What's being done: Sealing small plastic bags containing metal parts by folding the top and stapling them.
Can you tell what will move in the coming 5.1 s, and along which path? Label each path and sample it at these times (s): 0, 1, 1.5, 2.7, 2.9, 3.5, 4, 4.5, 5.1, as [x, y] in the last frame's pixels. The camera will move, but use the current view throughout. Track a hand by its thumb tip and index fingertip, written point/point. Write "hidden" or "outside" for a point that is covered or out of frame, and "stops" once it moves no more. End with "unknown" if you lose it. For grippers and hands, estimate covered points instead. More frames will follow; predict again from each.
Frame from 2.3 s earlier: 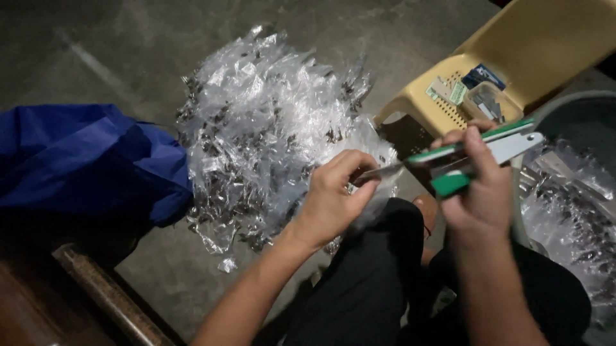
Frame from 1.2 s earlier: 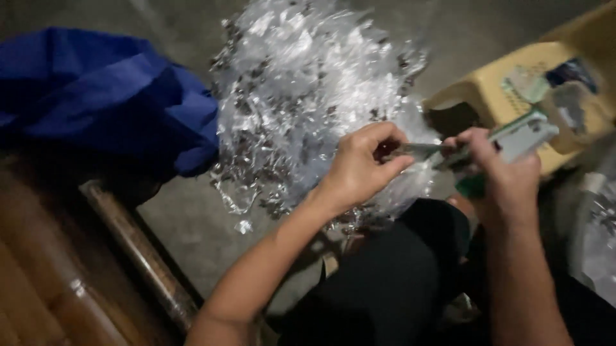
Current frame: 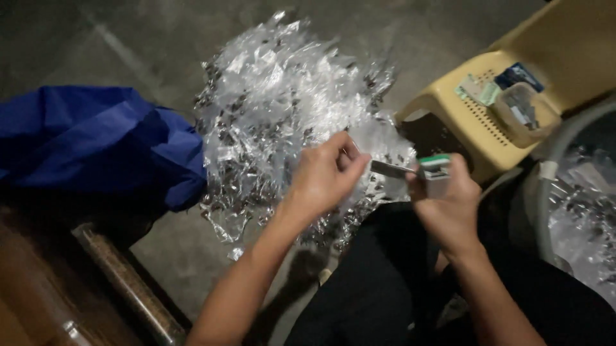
green and white stapler: [435, 175] [456, 164] [412, 129] [501, 184] [465, 183] [505, 182] [497, 193] [481, 187] [467, 136]
header card with plastic bags attached: [391, 170] [386, 162] [373, 178] [432, 174] [405, 171] [430, 169] [407, 184] [412, 178] [403, 187]
small clear bag of parts: [373, 140] [383, 191] [378, 200] hidden hidden hidden hidden hidden hidden
small clear bag of parts: hidden hidden hidden [343, 150] [386, 139] [414, 175] [416, 185] [400, 205] [403, 209]
left hand: [364, 166]/[355, 166] [366, 173]/[366, 165] [377, 178]/[374, 170] [343, 154]/[337, 158] [375, 134]/[368, 130] [447, 214]/[452, 155] [426, 192]/[439, 158] [409, 193]/[421, 177] [416, 191]/[412, 168]
right hand: [408, 177]/[426, 166] [417, 153]/[438, 151] [396, 107]/[395, 125] [455, 182]/[471, 172] [424, 180]/[444, 173] [448, 181]/[474, 169] [435, 194]/[462, 184] [424, 184]/[451, 176] [455, 104]/[445, 139]

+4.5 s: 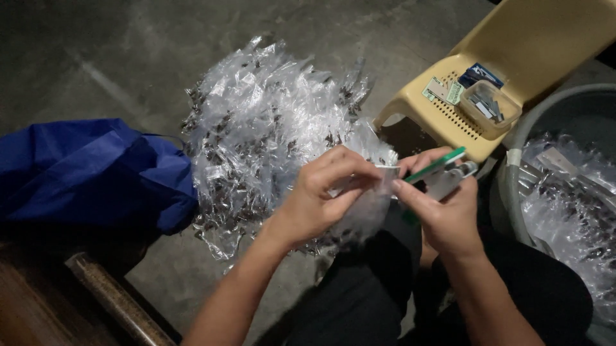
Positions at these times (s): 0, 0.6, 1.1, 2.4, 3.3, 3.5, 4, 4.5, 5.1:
green and white stapler: [441, 178] [422, 133] [414, 140] [436, 177] [432, 175] [436, 184] [473, 177] outside [553, 289]
header card with plastic bags attached: [377, 176] [372, 185] [376, 189] [386, 170] [385, 179] [390, 180] [429, 191] outside hidden
small clear bag of parts: [370, 202] [374, 206] [386, 204] hidden hidden hidden hidden hidden hidden
left hand: [375, 189]/[383, 173] [385, 188]/[378, 167] [382, 190]/[377, 182] [376, 176]/[356, 161] [357, 161]/[359, 133] [392, 194]/[371, 135] [420, 212]/[425, 190] [405, 174]/[406, 164] [426, 111]/[434, 90]
right hand: [391, 181]/[414, 171] [407, 106]/[405, 138] [394, 122]/[399, 143] [396, 185]/[413, 174] [398, 183]/[415, 179] [396, 184]/[411, 180] [458, 198]/[468, 159] outside [552, 303]/[555, 277]

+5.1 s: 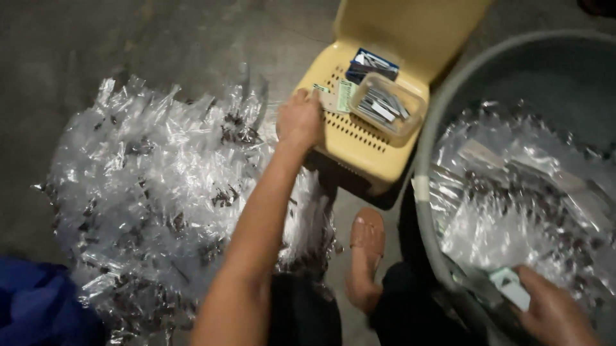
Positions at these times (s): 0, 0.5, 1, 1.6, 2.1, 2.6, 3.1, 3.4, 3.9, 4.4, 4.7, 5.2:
green and white stapler: [510, 288] [531, 291] [369, 243] [322, 260] [321, 254] outside outside outside [162, 301] [262, 268] [318, 261] [258, 283]
green printed header card: [324, 96] [320, 105] [284, 294] [263, 271] [237, 283] outside outside outside outside [165, 325] [225, 297] [160, 342]
small clear bag of parts: hidden hidden hidden hidden [154, 257] outside outside outside outside [217, 300] [255, 286] [224, 309]
left hand: [318, 125]/[319, 95] [313, 111]/[307, 99] [313, 286]/[301, 254] [195, 264]/[190, 265] [164, 262]/[165, 268] outside outside outside outside [195, 284]/[195, 268] [217, 267]/[221, 266] [142, 290]/[129, 294]
right hand: [512, 306]/[510, 272] [525, 286]/[514, 283] [347, 255]/[342, 236] [317, 282]/[300, 254] [289, 258]/[295, 247] outside outside outside [116, 287]/[157, 296] [232, 278]/[236, 265] [280, 264]/[291, 262] [237, 287]/[240, 276]

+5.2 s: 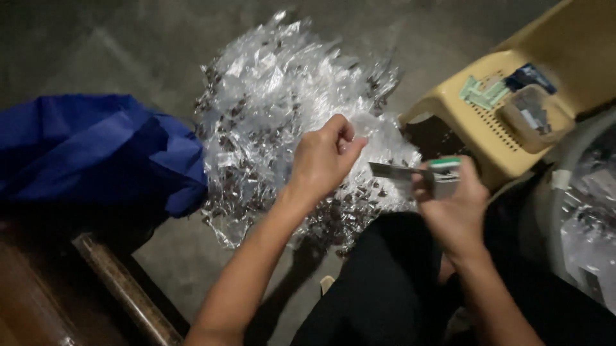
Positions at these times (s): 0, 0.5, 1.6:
green and white stapler: [443, 178] [520, 167] [421, 137]
green printed header card: [395, 172] [413, 155] [374, 186]
small clear bag of parts: [368, 130] [412, 176] [383, 208]
left hand: [364, 145]/[351, 145] [410, 167]/[419, 145] [384, 190]/[378, 180]
right hand: [415, 178]/[432, 167] [451, 166]/[480, 151] [410, 119]/[412, 136]

